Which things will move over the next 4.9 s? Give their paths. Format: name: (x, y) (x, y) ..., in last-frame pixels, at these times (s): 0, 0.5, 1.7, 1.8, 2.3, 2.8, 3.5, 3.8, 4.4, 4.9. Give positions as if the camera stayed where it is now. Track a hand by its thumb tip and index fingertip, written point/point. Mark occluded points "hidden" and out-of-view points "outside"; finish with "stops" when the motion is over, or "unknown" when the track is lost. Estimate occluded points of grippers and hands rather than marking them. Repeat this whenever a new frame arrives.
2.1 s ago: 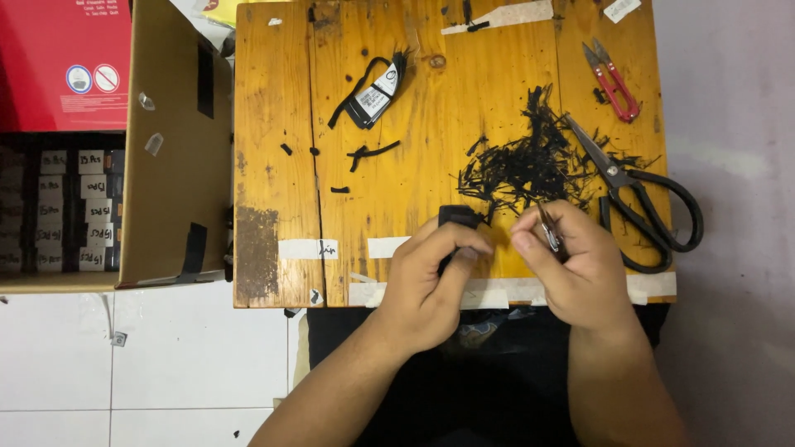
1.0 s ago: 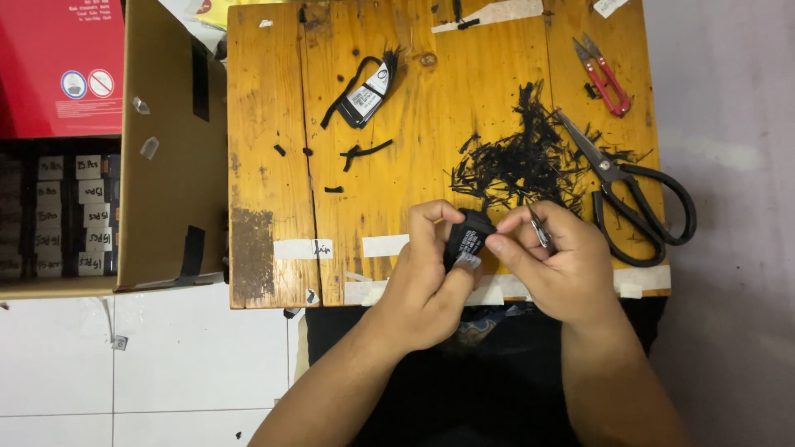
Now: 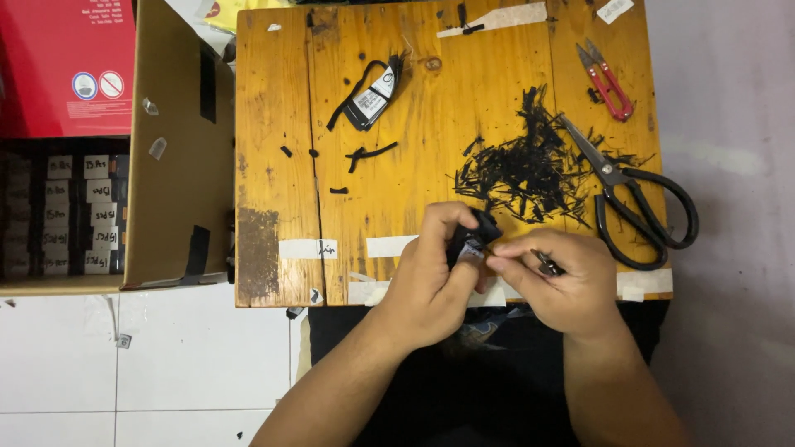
stack of black fabric labels: (471, 241) (456, 231) (441, 229) (441, 229) (441, 230) (438, 229) (446, 231) stops
small metal snips: (545, 262) (540, 228) (496, 239) stops
left hand: (471, 261)/(480, 229) (478, 234)/(490, 252) (465, 228)/(475, 244) (464, 229)/(474, 246) (462, 231)/(472, 248) (461, 230)/(477, 243) (465, 231)/(476, 250) (464, 231)/(473, 253) (466, 229)/(477, 249) (468, 232)/(479, 251)
right hand: (488, 253)/(493, 247) (518, 237)/(505, 221) (500, 235)/(477, 241) (501, 236)/(478, 243) (499, 235)/(476, 244) (508, 237)/(485, 248) (499, 237)/(479, 248) stops

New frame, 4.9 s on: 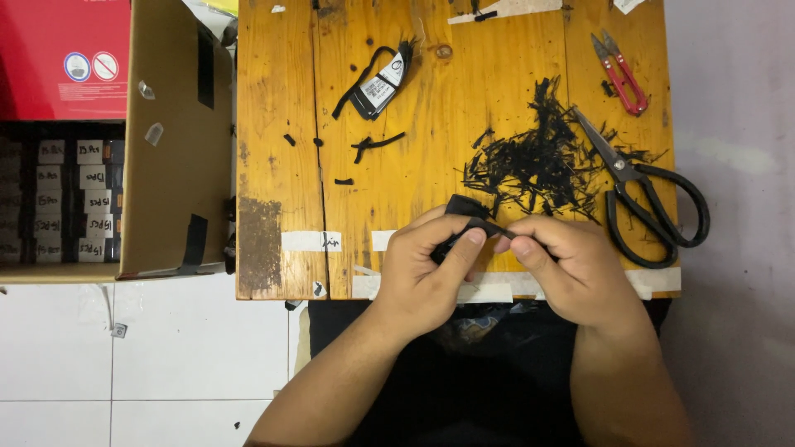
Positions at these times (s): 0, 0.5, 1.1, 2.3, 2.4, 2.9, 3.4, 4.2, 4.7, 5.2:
stack of black fabric labels: (461, 227) (463, 225) (483, 232) (478, 232) (477, 232) (477, 233) (485, 229) (483, 239) (486, 248) (470, 229)
small metal snips: (512, 236) (555, 226) (543, 231) (544, 228) (543, 228) (549, 232) (549, 233) (549, 235) (554, 249) (540, 229)
left hand: (482, 226)/(493, 247) (474, 237)/(497, 253) (474, 261)/(504, 255) (469, 261)/(479, 214) (468, 263)/(480, 215) (482, 241)/(492, 226) (488, 242)/(481, 258) (496, 266)/(495, 247) (493, 271)/(495, 269) (480, 236)/(486, 241)
right hand: (511, 229)/(492, 243) (533, 232)/(519, 224) (508, 238)/(506, 212) (498, 238)/(507, 216) (497, 239)/(507, 218) (507, 235)/(514, 224) (509, 237)/(513, 229) (507, 239)/(512, 228) (508, 250)/(512, 245) (505, 234)/(502, 219)

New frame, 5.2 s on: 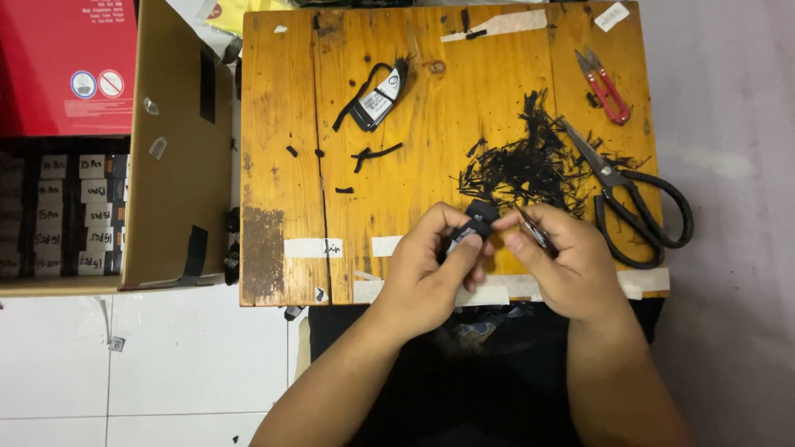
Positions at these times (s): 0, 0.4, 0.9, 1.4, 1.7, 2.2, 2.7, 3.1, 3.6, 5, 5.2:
stack of black fabric labels: (467, 232) (460, 234) (462, 233) (477, 231) (468, 232) (455, 228) (450, 227) stops
small metal snips: (534, 231) (515, 233) (534, 219) (537, 209) (539, 213) (513, 228) (506, 231) (502, 236) stops
left hand: (477, 238)/(483, 242) (471, 227)/(495, 229) (472, 220)/(490, 233) (492, 238)/(500, 245) (480, 231)/(489, 240) (470, 228)/(476, 236) (462, 229)/(474, 233) (461, 228)/(471, 230) (464, 230)/(475, 234) (467, 228)/(474, 244) (464, 228)/(471, 244)
right hand: (501, 236)/(497, 222) (496, 232)/(484, 218) (526, 232)/(520, 211) (513, 218)/(514, 235) (522, 220)/(509, 216) (523, 237)/(509, 246) (518, 244)/(495, 247) (510, 248)/(495, 254) stops

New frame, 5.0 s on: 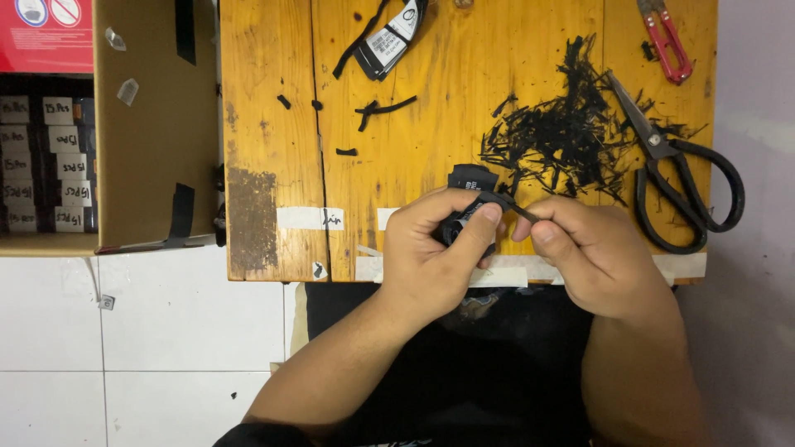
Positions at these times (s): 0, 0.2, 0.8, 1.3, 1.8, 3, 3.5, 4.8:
left hand: (496, 208)/(502, 226) (493, 208)/(499, 227) (489, 205)/(497, 223) (498, 209)/(505, 221) (486, 202)/(496, 217) (499, 211)/(508, 219) (498, 211)/(507, 222) (505, 215)/(519, 227)

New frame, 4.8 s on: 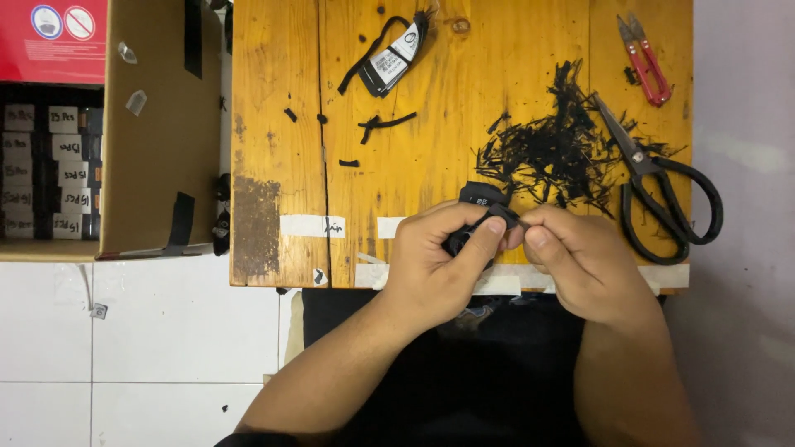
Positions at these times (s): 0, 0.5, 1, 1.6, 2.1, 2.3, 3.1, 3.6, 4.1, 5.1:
left hand: (500, 222)/(513, 233) (500, 215)/(509, 238) (494, 211)/(507, 236) (494, 214)/(507, 236) (504, 217)/(513, 247) (504, 217)/(515, 247) (500, 217)/(515, 239) (503, 223)/(518, 242) (499, 224)/(515, 242) (483, 207)/(492, 233)
right hand: (533, 233)/(512, 243) (537, 221)/(512, 251) (536, 221)/(517, 256) (544, 222)/(514, 249) (540, 220)/(517, 256) (538, 218)/(522, 257) (544, 225)/(514, 252) (542, 223)/(516, 256) (540, 224)/(517, 256) (536, 225)/(516, 240)

